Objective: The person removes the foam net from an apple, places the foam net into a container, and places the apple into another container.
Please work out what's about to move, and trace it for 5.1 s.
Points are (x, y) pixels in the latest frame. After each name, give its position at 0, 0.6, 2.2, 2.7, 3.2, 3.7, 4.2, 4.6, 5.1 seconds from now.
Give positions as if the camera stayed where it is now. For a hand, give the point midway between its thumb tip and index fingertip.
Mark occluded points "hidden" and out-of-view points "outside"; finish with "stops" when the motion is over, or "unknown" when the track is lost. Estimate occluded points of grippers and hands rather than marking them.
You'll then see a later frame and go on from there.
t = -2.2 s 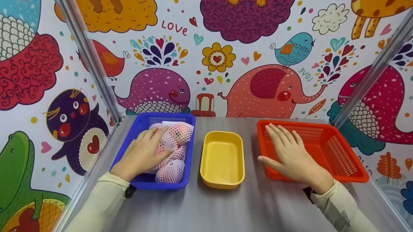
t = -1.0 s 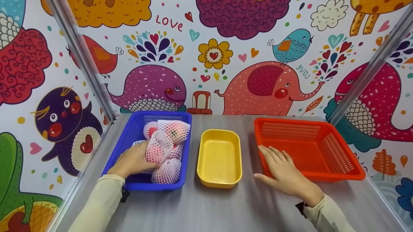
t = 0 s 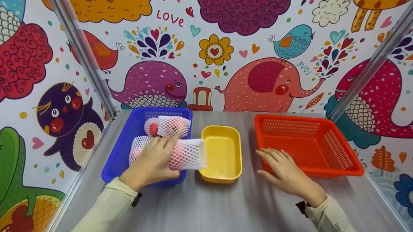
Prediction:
red-yellow apple: (180, 155) (204, 178) (226, 200) (229, 200) (230, 199) (235, 200) (248, 200) stops
white foam net: (186, 155) (210, 178) (230, 200) (232, 201) (232, 199) (232, 201) (222, 184) (224, 165) (225, 169)
left hand: (179, 155) (201, 179) (223, 202) (226, 204) (219, 201) (210, 205) (201, 183) (204, 167) (206, 168)
right hand: (256, 165) (256, 179) (226, 201) unknown

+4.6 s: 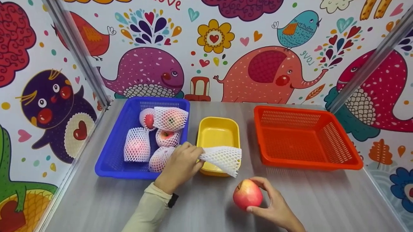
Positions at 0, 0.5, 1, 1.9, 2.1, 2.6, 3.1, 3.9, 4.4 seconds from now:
red-yellow apple: (247, 195) (246, 197) (244, 197) (255, 181) (266, 163) (281, 120) (269, 127) (269, 131) (270, 132)
left hand: (202, 161) (204, 161) (202, 162) (201, 187) (201, 187) (202, 188) (202, 191) stops
right hand: (248, 196) (247, 198) (246, 198) (254, 183) (264, 165) (278, 123) (269, 131) (268, 127) (265, 156)

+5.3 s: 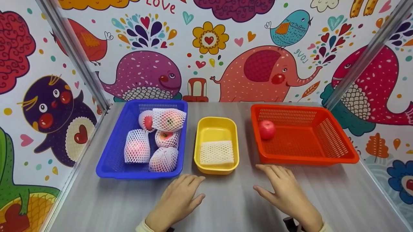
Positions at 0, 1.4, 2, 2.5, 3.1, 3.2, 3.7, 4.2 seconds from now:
red-yellow apple with green stem hollow: (171, 121) (173, 119) (173, 119) (177, 128) (196, 172) (201, 181) (209, 198) (211, 198)
white foam net: (169, 120) (175, 119) (175, 119) (178, 128) (198, 172) (202, 181) (210, 198) (212, 198)
left hand: (204, 189) (173, 118) (173, 121) (176, 131) (193, 176) (197, 183) (207, 202) (208, 201)
right hand: (255, 180) (249, 193) (246, 194) (243, 196) (242, 197) (241, 198) (239, 200) (237, 200)

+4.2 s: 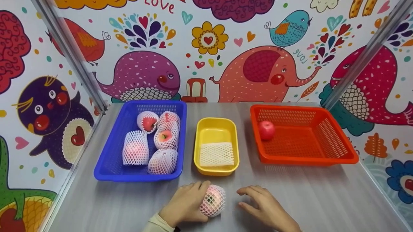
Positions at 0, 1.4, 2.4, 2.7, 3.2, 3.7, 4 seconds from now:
red-yellow apple with green stem hollow: (212, 200) (226, 203) (234, 203) (232, 205) (233, 206) (232, 205) (229, 206)
white foam net: (212, 200) (223, 203) (219, 140) (222, 138) (218, 137) (215, 132) (215, 132)
left hand: (208, 203) (213, 202) (203, 143) (208, 139) (206, 138) (203, 170) (198, 191)
right hand: (238, 202) (231, 207) (234, 208) (233, 209) stops

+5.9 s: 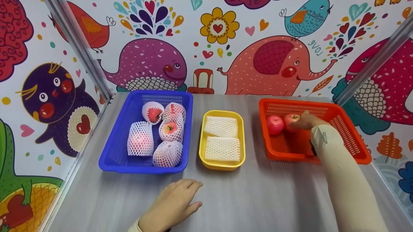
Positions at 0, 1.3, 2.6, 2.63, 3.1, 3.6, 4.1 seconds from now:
pinkish-red apple: (140, 141) (140, 141) (140, 141) (140, 141) (143, 141) (143, 139) (144, 133)
white foam net: (140, 139) (140, 139) (140, 139) (140, 139) (146, 141) (148, 139) (149, 133)
left hand: (201, 197) (204, 194) (147, 130) (146, 131) (148, 142) (148, 142) (148, 131)
right hand: (296, 122) (265, 173) (253, 189) (253, 190) (249, 195) (250, 196) (248, 198)

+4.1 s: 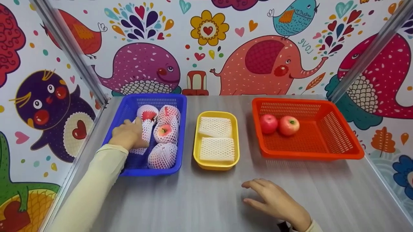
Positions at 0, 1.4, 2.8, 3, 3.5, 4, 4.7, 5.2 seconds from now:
pinkish-red apple: (137, 136) (192, 179) (216, 195) (219, 196) (225, 198) (227, 194) (234, 188) (249, 185)
white foam net: (141, 136) (197, 177) (220, 196) (222, 197) (229, 200) (228, 198) (224, 191) (214, 169)
left hand: (142, 134) (192, 181) (215, 198) (216, 198) (221, 198) (216, 194) (207, 193) (197, 171)
right hand: (242, 197) (241, 199) (234, 200) (231, 200) (224, 203) (227, 198) (237, 193) (250, 188)

